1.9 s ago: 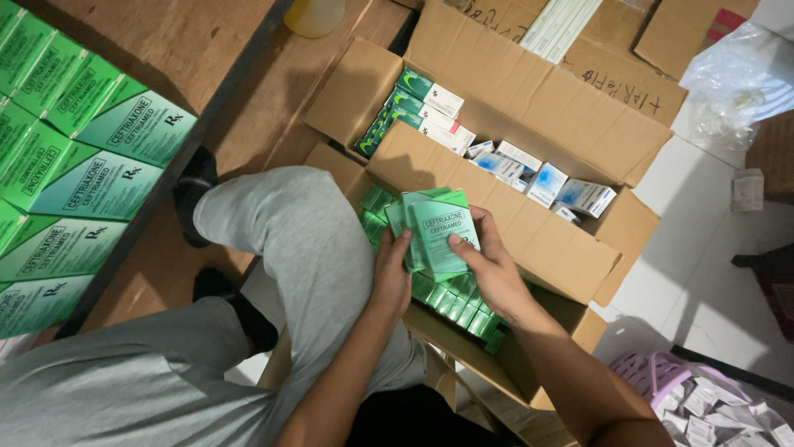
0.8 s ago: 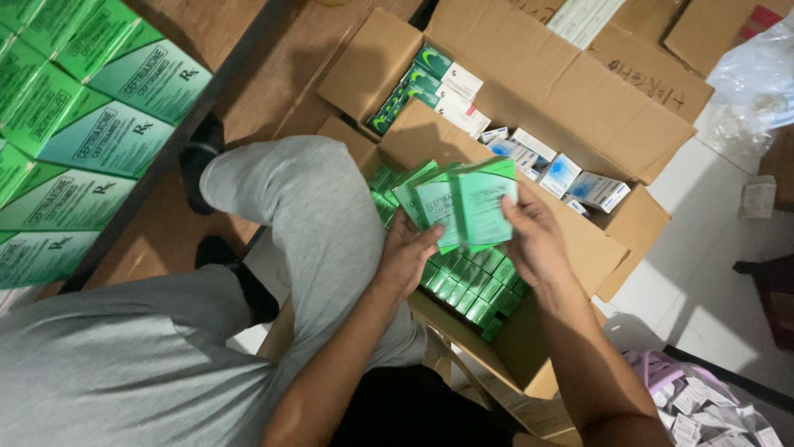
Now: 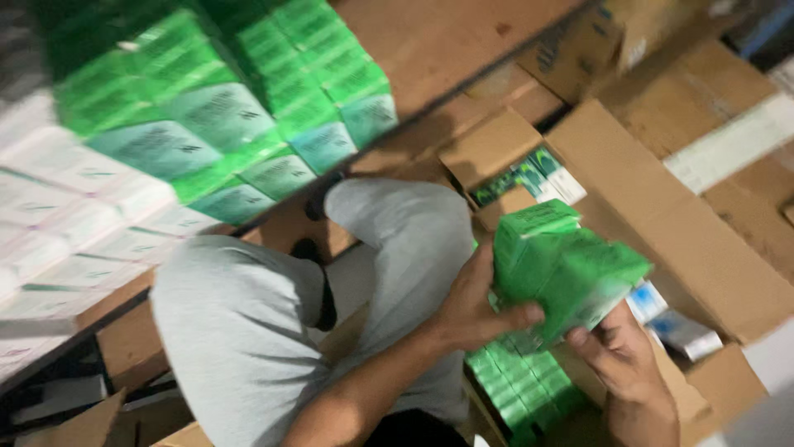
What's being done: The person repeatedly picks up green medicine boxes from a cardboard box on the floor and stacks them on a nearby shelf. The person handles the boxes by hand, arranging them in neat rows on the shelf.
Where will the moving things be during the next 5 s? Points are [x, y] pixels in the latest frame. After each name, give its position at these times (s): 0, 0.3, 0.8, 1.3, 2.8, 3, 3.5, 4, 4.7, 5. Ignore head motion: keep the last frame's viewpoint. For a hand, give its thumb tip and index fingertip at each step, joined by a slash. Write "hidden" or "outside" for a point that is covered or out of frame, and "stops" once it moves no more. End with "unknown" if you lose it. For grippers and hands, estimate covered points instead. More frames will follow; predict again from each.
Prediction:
bunch of green medicine boxes: [564, 276] [478, 231] [320, 4] [265, 11] hidden hidden hidden hidden hidden hidden
left hand: [536, 317]/[507, 233] [485, 301]/[404, 168] [300, 137]/[171, 29] [272, 152]/[193, 68] [490, 232]/[519, 225] [472, 253]/[500, 256] [471, 282]/[471, 282] [477, 279]/[476, 278] [477, 277]/[478, 276] [480, 274]/[479, 271]
right hand: [570, 333]/[572, 276] [477, 304]/[510, 173] [322, 74]/outside [283, 71]/[269, 10] [555, 259]/[556, 245] [531, 335]/[530, 329] [484, 310]/[478, 281] [483, 300]/[477, 283] [485, 316]/[487, 285] [489, 328]/[503, 291]

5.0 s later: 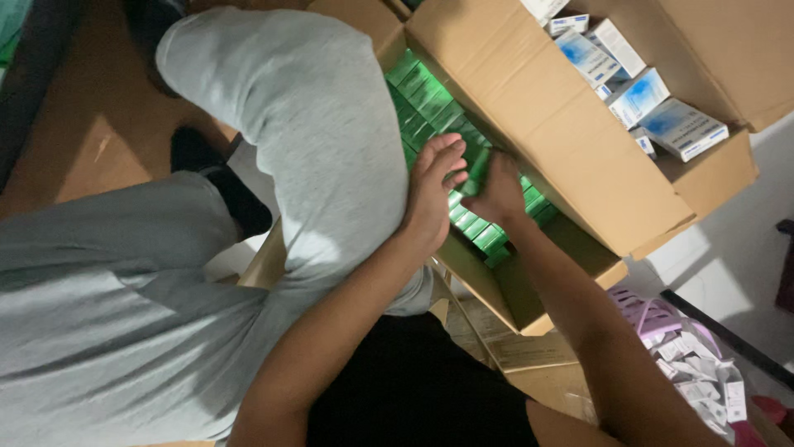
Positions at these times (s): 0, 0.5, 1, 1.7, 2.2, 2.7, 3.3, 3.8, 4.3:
bunch of green medicine boxes: [473, 161] [515, 178] [510, 173] [509, 179] [512, 184] [514, 246] [224, 58] hidden outside
left hand: [459, 147]/[458, 137] [460, 136]/[498, 140] [442, 132]/[514, 134] [451, 148]/[513, 145] [456, 156]/[511, 154] [470, 187]/[512, 168] unknown
right hand: [468, 200]/[489, 152] [566, 240]/[551, 121] [524, 220]/[592, 153] [508, 230]/[586, 177] [491, 234]/[582, 189] [485, 294]/[641, 217] unknown

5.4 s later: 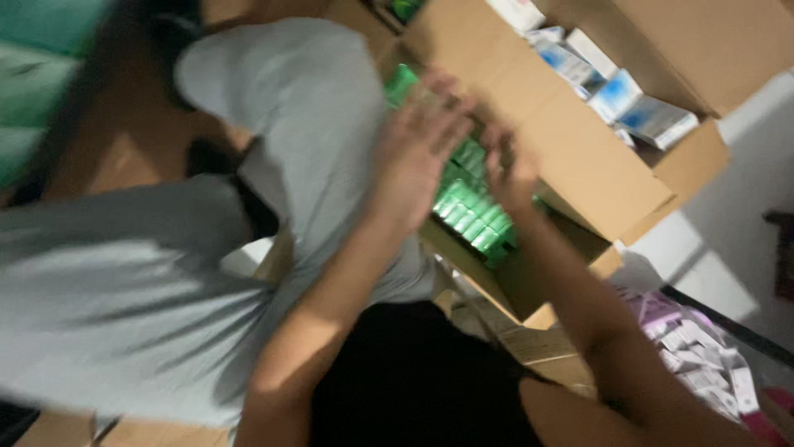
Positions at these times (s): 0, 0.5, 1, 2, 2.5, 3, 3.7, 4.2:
bunch of green medicine boxes: hidden hidden hidden hidden [514, 178] [518, 163] [500, 124] [510, 136]
left hand: [440, 111]/[440, 70] [442, 140]/[446, 93] [466, 131]/[467, 90] [496, 168]/[494, 101] [488, 193]/[488, 122] [471, 192]/[463, 110] [453, 148]/[444, 101] [455, 177]/[459, 97]
right hand: [490, 155]/[491, 135] [443, 170]/[441, 137] [433, 156]/[426, 122] [448, 189]/[464, 136] [559, 214]/[562, 101] [557, 163]/[569, 91] [564, 80]/[555, 83] [574, 128]/[574, 108]

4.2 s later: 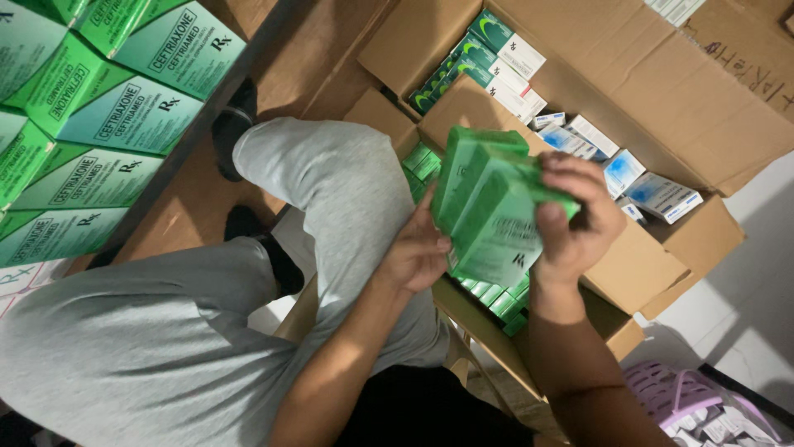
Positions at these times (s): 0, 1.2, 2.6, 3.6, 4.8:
bunch of green medicine boxes: [494, 207] hidden outside outside hidden
left hand: [448, 245]/[449, 171] outside outside outside [399, 117]/[387, 87]

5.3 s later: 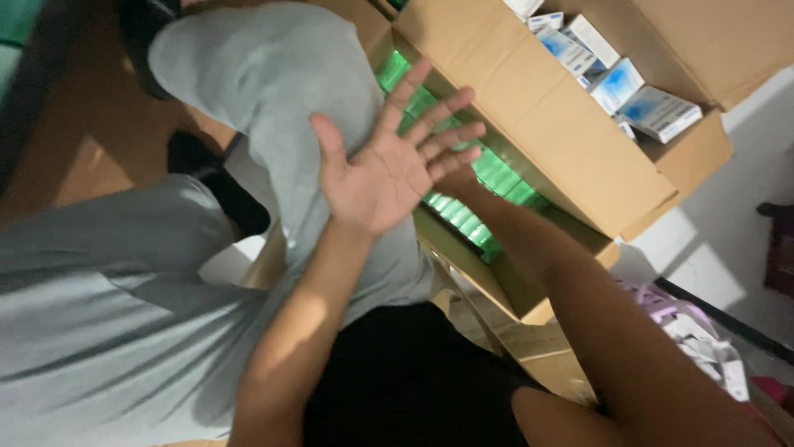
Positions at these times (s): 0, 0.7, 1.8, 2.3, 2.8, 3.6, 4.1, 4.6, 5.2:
bunch of green medicine boxes: hidden hidden [566, 194] [479, 187] [475, 189] [518, 179] [477, 191] hidden hidden
left hand: [309, 121]/[421, 72] [331, 109]/[460, 90] [483, 219]/[460, 117] [436, 199]/[462, 142] [401, 186]/[459, 163] [434, 217]/[441, 145] [446, 227]/[435, 142] unknown
right hand: [425, 173]/[425, 149] [384, 111]/[384, 80] [571, 192]/[610, 117] [546, 188]/[554, 117] [511, 246]/[568, 117] [565, 160]/[610, 121] [490, 244]/[548, 146] unknown

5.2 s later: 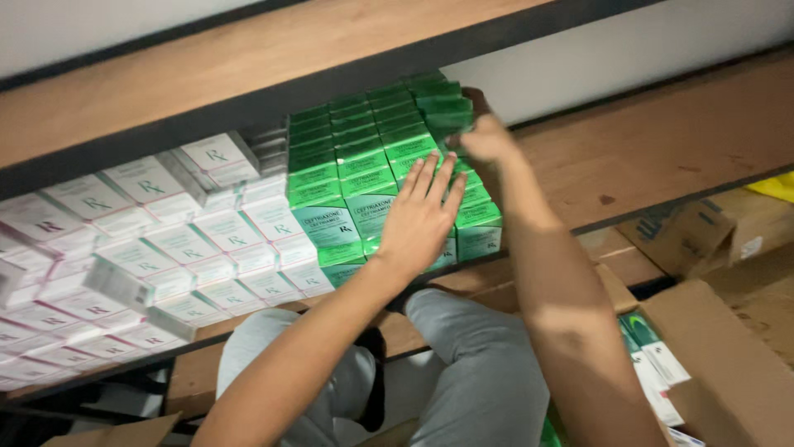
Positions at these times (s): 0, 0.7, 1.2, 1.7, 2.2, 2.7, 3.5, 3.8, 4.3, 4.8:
bunch of green medicine boxes: hidden hidden hidden hidden hidden hidden outside outside [612, 431] [590, 401]
left hand: [437, 223]/[460, 174] [523, 259]/[514, 215] [557, 385]/[563, 388] [535, 372]/[556, 377] [530, 372]/[550, 374] [526, 374]/[544, 373] [533, 372]/[552, 371] [537, 378]/[549, 376] outside/[599, 381] outside/[567, 359]
right hand: [450, 143]/[460, 94] [546, 174]/[559, 145] outside/[594, 441] outside outside outside outside outside outside/[628, 401] [655, 410]/[655, 374]

